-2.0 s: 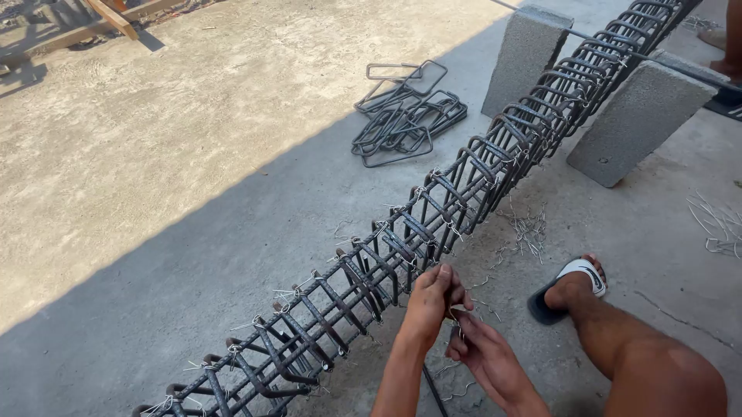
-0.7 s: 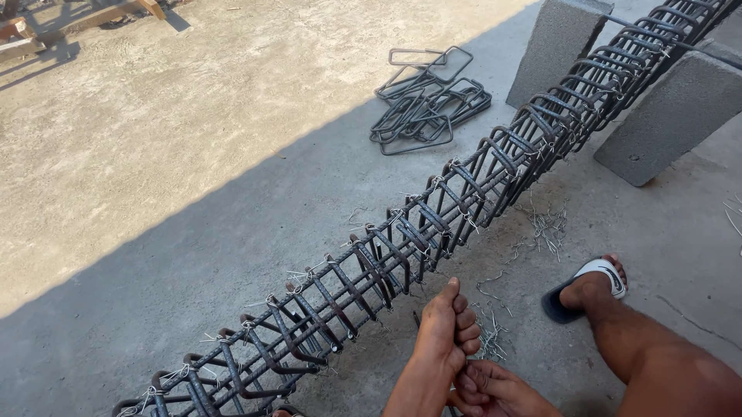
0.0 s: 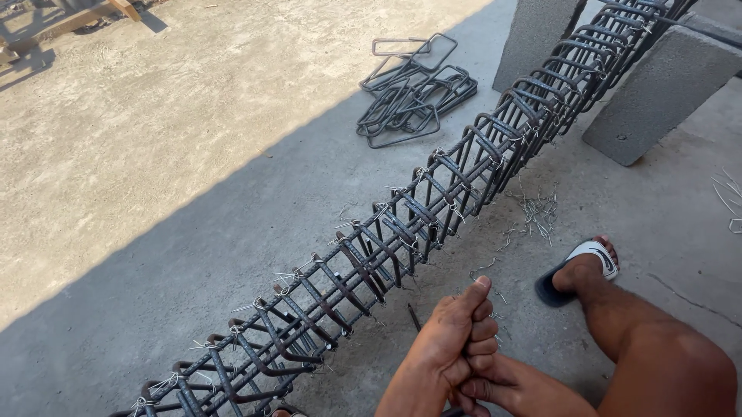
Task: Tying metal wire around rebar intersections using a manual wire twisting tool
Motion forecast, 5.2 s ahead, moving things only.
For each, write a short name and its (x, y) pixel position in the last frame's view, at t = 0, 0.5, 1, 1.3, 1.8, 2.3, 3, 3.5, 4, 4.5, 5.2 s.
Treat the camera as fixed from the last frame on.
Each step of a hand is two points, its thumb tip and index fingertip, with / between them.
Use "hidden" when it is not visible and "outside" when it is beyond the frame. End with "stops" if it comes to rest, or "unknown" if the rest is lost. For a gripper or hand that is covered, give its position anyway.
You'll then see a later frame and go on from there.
thin silver tie wire: hidden hidden (427, 345) (433, 281) (423, 305) (420, 277) (415, 263) (413, 257) (407, 265) stops
left hand: (484, 279)/(469, 316) (454, 267)/(451, 310) (435, 265)/(414, 301) (436, 261)/(418, 298) (411, 250)/(405, 290) (363, 250)/(363, 254) (374, 254)/(373, 250) (367, 265)/(368, 262) (386, 259)/(372, 274) (375, 254)/(367, 274) (396, 283)/(390, 284)
right hand: (468, 390)/(458, 396) (478, 373)/(464, 390) (508, 382)/(479, 375) (481, 373)/(470, 367) (454, 344)/(445, 323) (432, 296)/(432, 291) (420, 267)/(420, 256) (406, 267)/(414, 259) (412, 266)/(410, 264) (405, 265)/(403, 266) (411, 269)/(408, 268)

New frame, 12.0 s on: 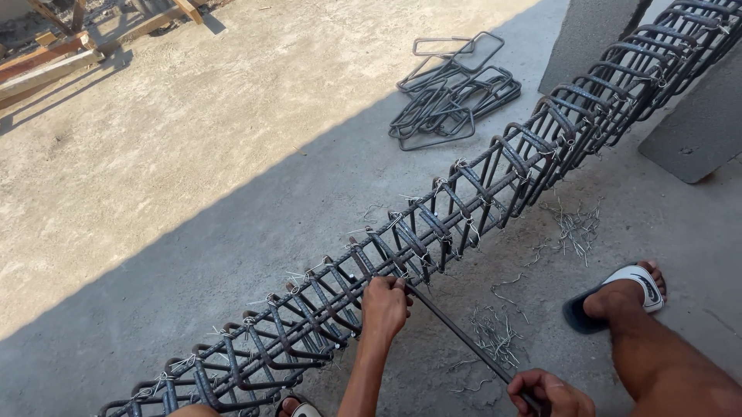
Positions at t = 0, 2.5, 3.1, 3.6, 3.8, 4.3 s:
black T-handle wire twisting tool: (470, 344) (461, 359) (469, 379) (451, 338) (452, 338) (458, 343)
thin silver tie wire: (405, 281) (375, 281) stops
left hand: (398, 284)/(408, 299) (406, 296)/(426, 299) (437, 312)/(393, 291) (433, 320)/(391, 284) stops
right hand: (553, 382)/(516, 392) outside/(471, 376) outside/(466, 366) (477, 409)/(472, 364) (492, 413)/(475, 363) outside/(482, 353)

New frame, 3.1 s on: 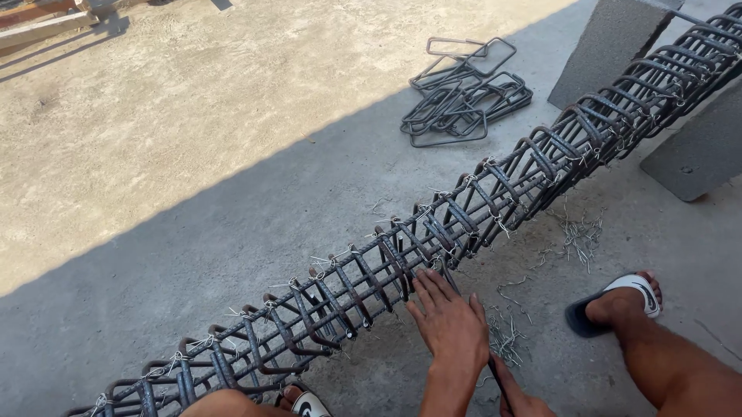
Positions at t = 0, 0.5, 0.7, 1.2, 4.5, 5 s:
black T-handle wire twisting tool: (493, 366) (474, 325) (475, 327) (486, 335) (415, 360) (415, 360)
thin silver tie wire: hidden hidden hidden hidden (465, 357) (447, 356)
right hand: (503, 409)/(491, 353) (495, 395)/(492, 352) (512, 399)/(496, 351) outside/(512, 341) (469, 358)/(465, 361) (454, 376)/(437, 371)

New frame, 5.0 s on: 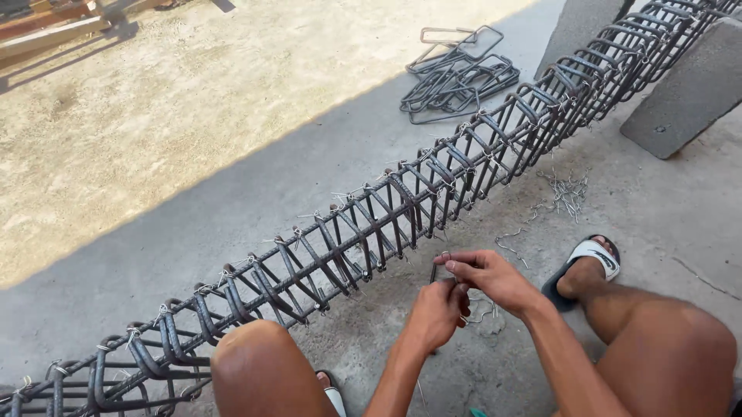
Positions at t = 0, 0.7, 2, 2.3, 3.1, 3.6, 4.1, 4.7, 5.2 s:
thin silver tie wire: (445, 257) (441, 286) (427, 207) (420, 206) (419, 207) (423, 215) (421, 207) (422, 208) (423, 214)
left hand: (459, 293)/(463, 311) (408, 208)/(384, 168) (391, 199)/(384, 210) (397, 201)/(395, 212) (389, 204)/(392, 214) (392, 202)/(389, 218) (401, 192)/(394, 208) (407, 214)/(400, 222) (412, 244)/(401, 222)
right hand: (452, 270)/(438, 271) (444, 288)/(438, 304) (437, 212)/(430, 207) (435, 217)/(420, 203) (426, 214)/(420, 205) (432, 213)/(425, 216) stops

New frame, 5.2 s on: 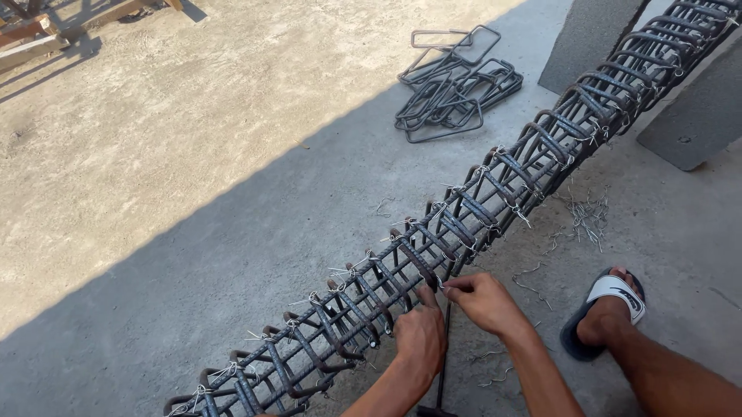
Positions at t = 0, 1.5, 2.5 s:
left hand: (430, 319)/(415, 293) (439, 306)/(433, 310) (422, 290)/(412, 301)
right hand: (450, 294)/(447, 291) (443, 296)/(417, 299) (435, 290)/(423, 294)

